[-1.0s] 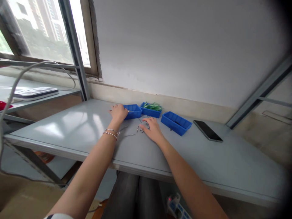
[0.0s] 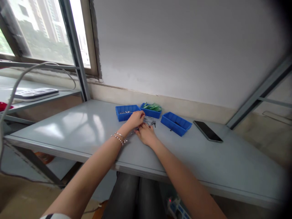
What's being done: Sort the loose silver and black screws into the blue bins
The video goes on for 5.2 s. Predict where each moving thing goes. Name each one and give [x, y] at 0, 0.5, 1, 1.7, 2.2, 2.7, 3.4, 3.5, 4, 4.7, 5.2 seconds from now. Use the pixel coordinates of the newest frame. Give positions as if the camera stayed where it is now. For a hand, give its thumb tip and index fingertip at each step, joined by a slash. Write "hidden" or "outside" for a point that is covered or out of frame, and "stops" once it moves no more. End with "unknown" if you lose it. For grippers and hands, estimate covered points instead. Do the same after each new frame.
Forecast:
left hand: [144, 115]/[145, 116] [151, 122]/[149, 121] [153, 127]/[154, 123] [149, 127]/[152, 125] [148, 125]/[151, 126] [152, 120]/[153, 119] [148, 126]/[153, 125] [149, 127]/[153, 125] [149, 127]/[151, 127] [150, 119]/[152, 119] [150, 118]/[151, 119]
right hand: [135, 130]/[136, 125] [165, 121]/[161, 120] [161, 124]/[159, 124] [155, 124]/[154, 123] [153, 125]/[151, 124] [151, 124]/[150, 119] [152, 125]/[151, 125] [152, 125]/[152, 125] [151, 127]/[151, 126] [152, 122]/[149, 123] [153, 121]/[150, 123]

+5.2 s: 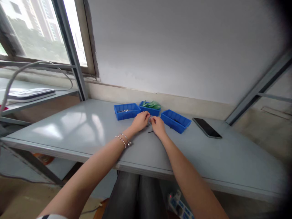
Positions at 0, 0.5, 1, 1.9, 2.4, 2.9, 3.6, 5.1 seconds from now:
left hand: [149, 116]/[150, 117] [151, 118]/[151, 120] [151, 119]/[151, 119] [148, 114]/[148, 115] [130, 108]/[129, 107] [136, 113]/[135, 111] [137, 115]/[138, 111] [145, 120]/[145, 119]
right hand: [152, 119]/[150, 122] [155, 115]/[155, 121] [155, 116]/[155, 122] [155, 115]/[154, 118] [152, 118]/[152, 119] [148, 122]/[148, 122] [149, 126]/[148, 125] [150, 120]/[150, 121]

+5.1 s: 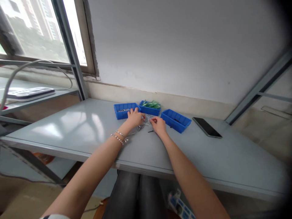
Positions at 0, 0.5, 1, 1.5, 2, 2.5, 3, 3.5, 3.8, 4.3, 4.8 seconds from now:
silver screw: hidden hidden hidden hidden hidden hidden hidden hidden [146, 115] [141, 110] hidden
left hand: [145, 119]/[145, 118] [145, 121]/[144, 120] [145, 122]/[145, 121] [144, 121]/[144, 120] [144, 120]/[144, 119] [146, 121]/[145, 118] [146, 120]/[145, 118] [146, 120]/[146, 118] [144, 117]/[144, 117] [138, 111]/[138, 110] [132, 109]/[133, 108]

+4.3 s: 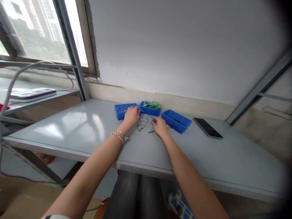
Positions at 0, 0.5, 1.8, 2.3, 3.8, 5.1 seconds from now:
silver screw: hidden hidden hidden [150, 122] [153, 116] [153, 116]
left hand: [139, 111]/[139, 110] [132, 110]/[133, 109] [148, 123]/[150, 122] [149, 125]/[149, 124] [150, 116]/[150, 118] [152, 116]/[151, 119]
right hand: [153, 122]/[153, 118] [152, 124]/[150, 123] [153, 126]/[149, 123] [152, 125]/[149, 123] [156, 114]/[154, 120] [155, 113]/[153, 120]

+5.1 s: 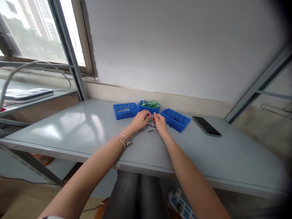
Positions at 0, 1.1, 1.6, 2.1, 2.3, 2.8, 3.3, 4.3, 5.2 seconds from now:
silver screw: [152, 115] [140, 107] hidden hidden hidden hidden hidden hidden hidden
black screw: [153, 127] [153, 127] hidden hidden hidden [152, 125] [152, 119] [151, 116] [152, 115]
left hand: [151, 116]/[150, 118] [140, 108]/[139, 108] [128, 108]/[127, 109] [130, 109]/[129, 108] [134, 109]/[134, 107] [146, 116]/[149, 114] [145, 119]/[148, 117] [150, 118]/[150, 119] [150, 115]/[149, 119]
right hand: [154, 113]/[153, 119] [152, 117]/[151, 120] [151, 125]/[149, 124] [150, 125]/[149, 125] [149, 124]/[151, 122] [150, 125]/[152, 126] [152, 119]/[153, 119] [151, 115]/[151, 119] [153, 113]/[152, 118]

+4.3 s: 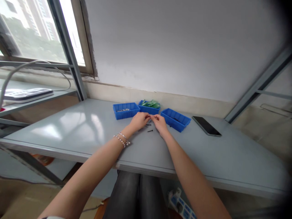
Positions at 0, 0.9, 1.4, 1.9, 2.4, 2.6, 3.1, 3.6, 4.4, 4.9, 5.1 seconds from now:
black screw: [151, 116] [152, 115] [152, 115] [152, 114] [153, 116] [159, 114] hidden hidden hidden hidden hidden
left hand: [150, 118]/[150, 119] [150, 114]/[149, 119] [150, 114]/[150, 116] [150, 115]/[150, 116] [151, 117]/[151, 116] [151, 118]/[151, 116] [149, 119]/[151, 118] [151, 124]/[150, 124] [149, 125]/[149, 121] [148, 124]/[148, 124] [147, 123]/[146, 122]
right hand: [151, 115]/[151, 119] [153, 113]/[152, 118] [155, 111]/[151, 117] [152, 112]/[152, 119] [154, 113]/[153, 118] [161, 111]/[159, 114] [172, 115]/[172, 115] [169, 115]/[169, 114] [152, 120]/[151, 119] [148, 124]/[149, 124] [147, 126]/[148, 125]

